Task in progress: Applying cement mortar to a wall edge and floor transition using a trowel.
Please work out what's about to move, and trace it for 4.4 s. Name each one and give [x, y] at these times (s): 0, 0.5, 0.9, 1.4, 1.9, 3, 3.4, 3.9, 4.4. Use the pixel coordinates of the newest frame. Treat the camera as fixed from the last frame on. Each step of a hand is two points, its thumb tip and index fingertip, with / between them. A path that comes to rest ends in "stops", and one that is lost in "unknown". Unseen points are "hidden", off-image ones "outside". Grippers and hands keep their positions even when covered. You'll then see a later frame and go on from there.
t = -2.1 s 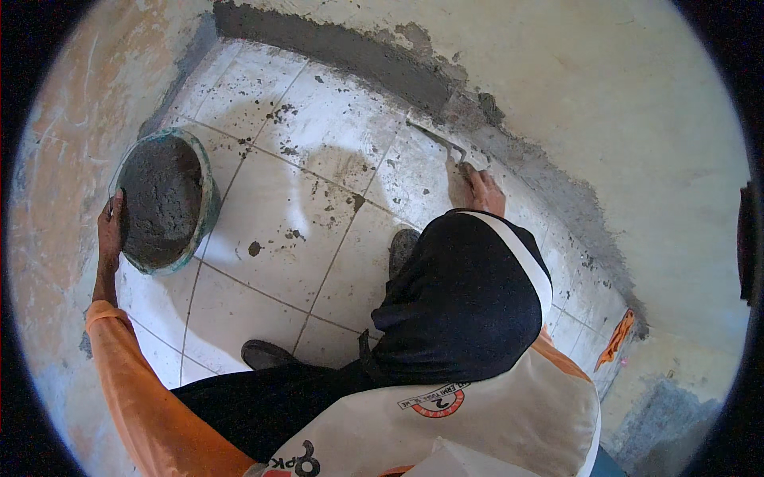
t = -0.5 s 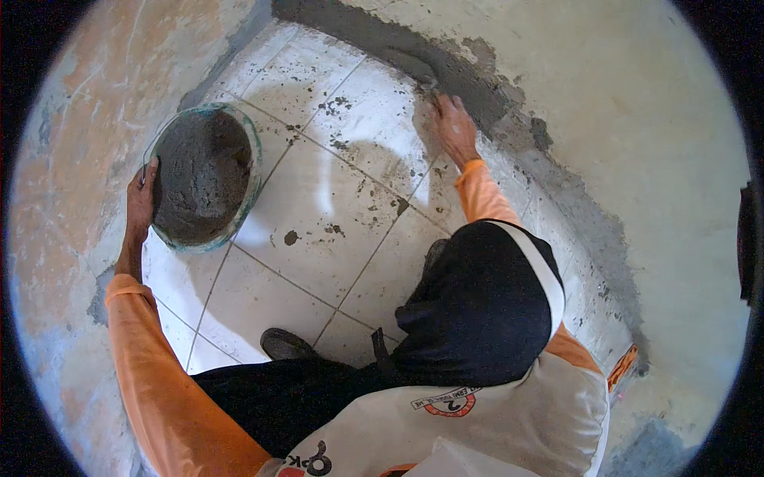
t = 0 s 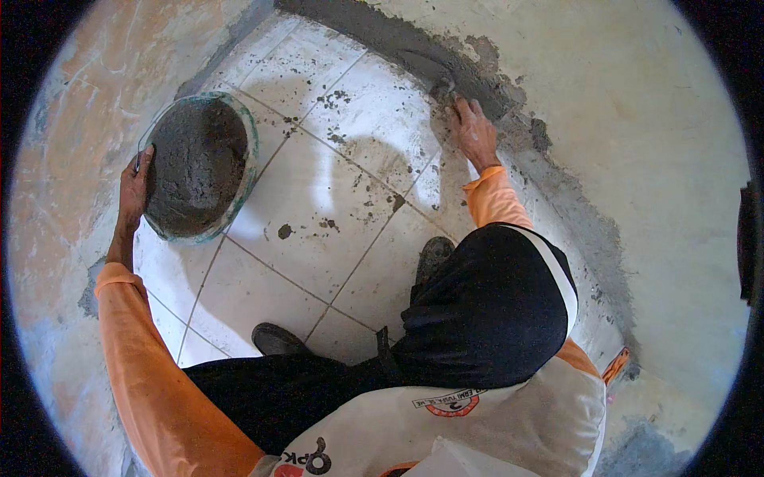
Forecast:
metal trowel with wooden handle: [439, 79] [454, 98] [503, 75] [473, 112] [510, 132] [534, 135] [536, 122] [531, 96] [532, 109]
right hand: [452, 115]/[458, 98] [461, 132]/[468, 116] [506, 118]/[514, 107] [481, 152]/[486, 135] [509, 173]/[517, 157] [532, 178]/[541, 164] [531, 167]/[542, 148] [523, 145]/[534, 126] [536, 154]/[544, 139]

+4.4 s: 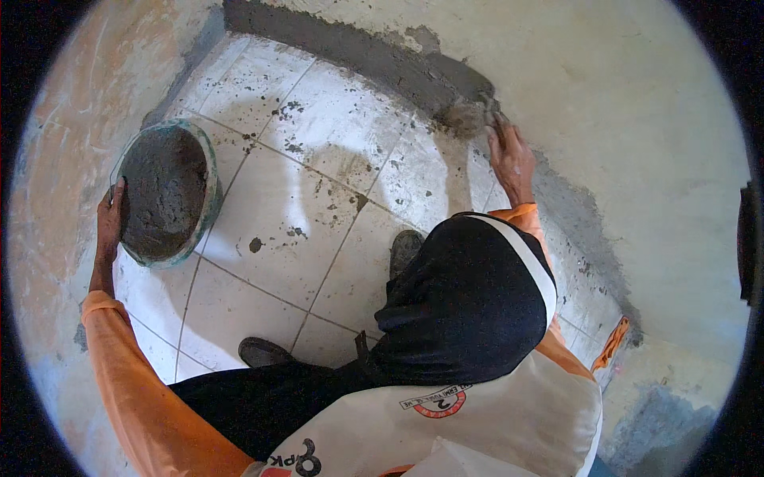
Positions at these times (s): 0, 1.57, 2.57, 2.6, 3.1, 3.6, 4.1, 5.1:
green bucket of mortar: [167, 193] [186, 177] [355, 185] [357, 185] [393, 199] [389, 195] [379, 190] [269, 191]
metal trowel with wooden handle: [483, 92] [434, 159] [459, 199] [469, 194] [426, 159] [406, 219] [400, 223] [436, 220]
left hand: [120, 180]/[126, 185] [140, 152]/[146, 149] [320, 123]/[302, 134] [328, 122]/[308, 130] [380, 147]/[346, 139] [379, 137]/[350, 131] [341, 139]/[327, 143] [214, 171]/[208, 176]
right hand: [493, 136]/[500, 119] [450, 190]/[453, 183] [470, 235]/[472, 218] [480, 234]/[483, 217] [459, 195]/[444, 168] [443, 233]/[435, 216] [439, 235]/[426, 228] [471, 249]/[465, 227]

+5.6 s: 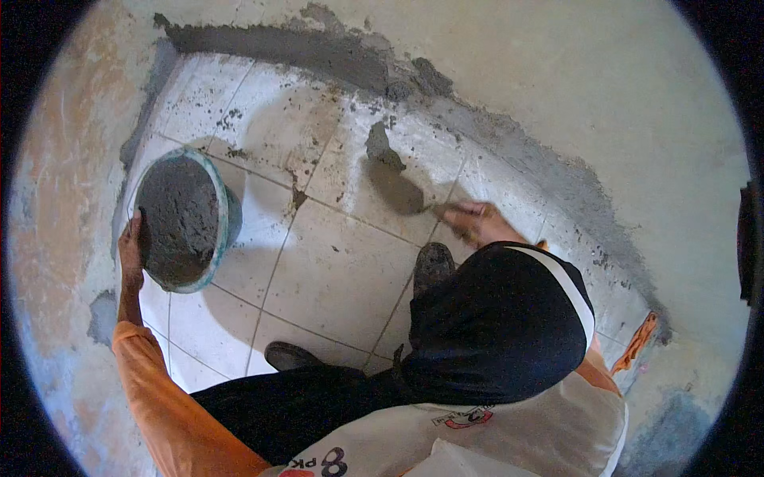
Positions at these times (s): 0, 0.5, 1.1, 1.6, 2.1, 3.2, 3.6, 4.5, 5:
metal trowel with wooden handle: [413, 200] [404, 173] [445, 111] [415, 118] [449, 72] [519, 83] [415, 126] [458, 116] [470, 129]
right hand: [453, 215]/[446, 211] [423, 224]/[422, 197] [463, 147]/[475, 128] [429, 164]/[435, 140] [458, 129]/[469, 114] [517, 150]/[530, 131] [419, 163]/[423, 139] [469, 173]/[477, 148] [488, 173]/[493, 154]

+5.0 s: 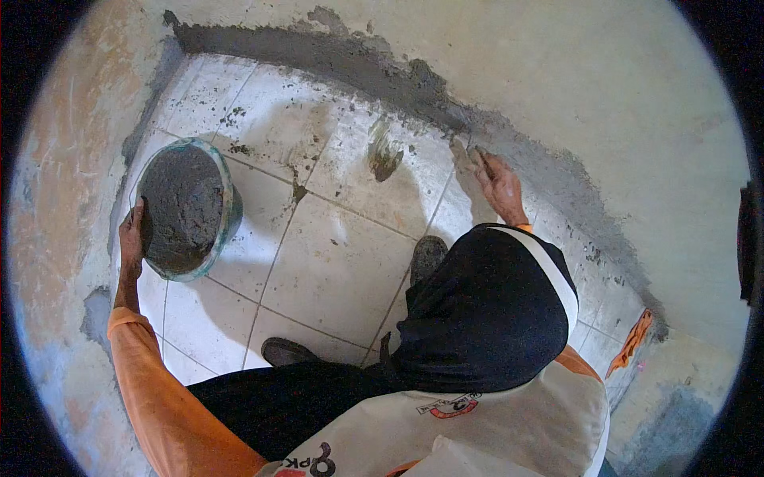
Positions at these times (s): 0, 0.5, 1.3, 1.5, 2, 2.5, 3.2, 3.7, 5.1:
metal trowel with wooden handle: [460, 128] [454, 130] [464, 88] [461, 86] [395, 110] [444, 59] [438, 74] [385, 111] [385, 111]
right hand: [478, 169]/[483, 150] [470, 172]/[476, 153] [472, 144]/[482, 127] [467, 143]/[479, 123] [416, 148]/[421, 128] [449, 113]/[464, 98] [441, 124]/[453, 107] [402, 141]/[406, 121] [401, 138]/[406, 118]

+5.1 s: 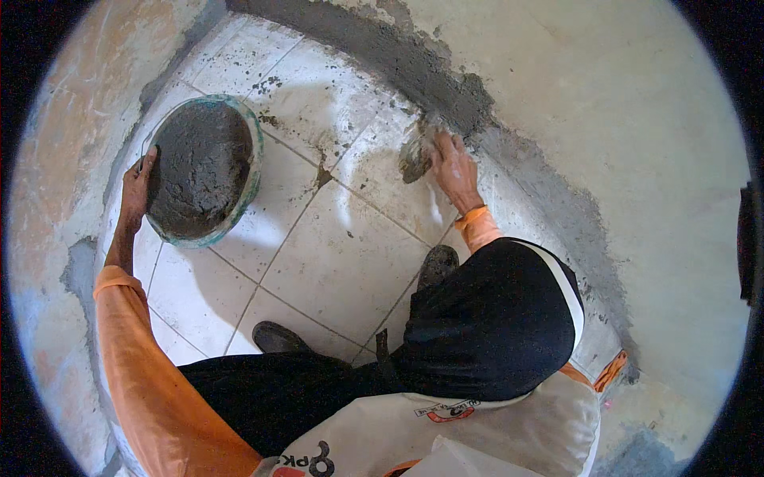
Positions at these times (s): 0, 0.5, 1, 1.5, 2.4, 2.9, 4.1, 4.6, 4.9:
metal trowel with wooden handle: [424, 116] [480, 126] [476, 131] [542, 114] [469, 65] [527, 93] [479, 94] [442, 70] [422, 53]
right hand: [434, 144]/[443, 126] [481, 167]/[491, 147] [483, 174]/[492, 158] [530, 163]/[540, 150] [480, 59]/[488, 36] [560, 129]/[558, 107] [490, 139]/[495, 121] [468, 106]/[475, 87] [440, 85]/[448, 68]

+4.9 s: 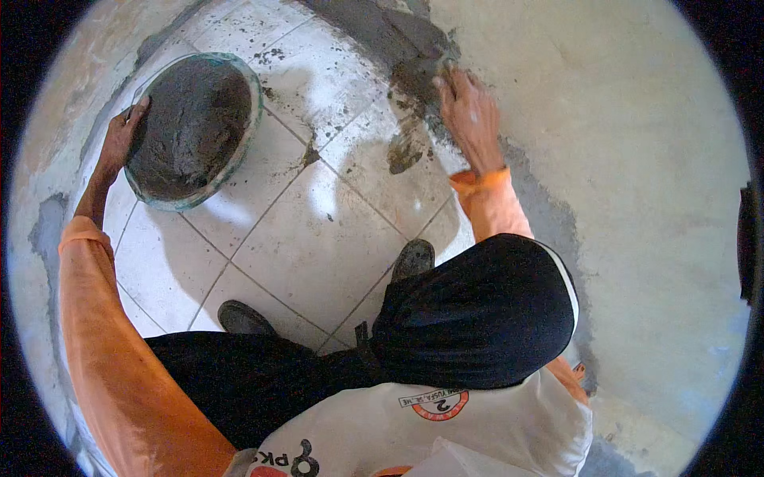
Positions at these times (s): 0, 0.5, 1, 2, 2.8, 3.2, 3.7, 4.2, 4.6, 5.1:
metal trowel with wooden handle: [436, 50] [441, 179] [481, 148] [435, 121] [422, 95] [415, 92] [449, 110] [432, 97] [430, 106] [453, 133]
right hand: [447, 83]/[457, 69] [450, 220]/[452, 202] [476, 194]/[485, 174] [437, 158]/[447, 144] [417, 142]/[423, 121] [413, 129]/[423, 110] [447, 154]/[458, 133] [427, 140]/[438, 119] [430, 147]/[440, 128] [457, 180]/[465, 162]

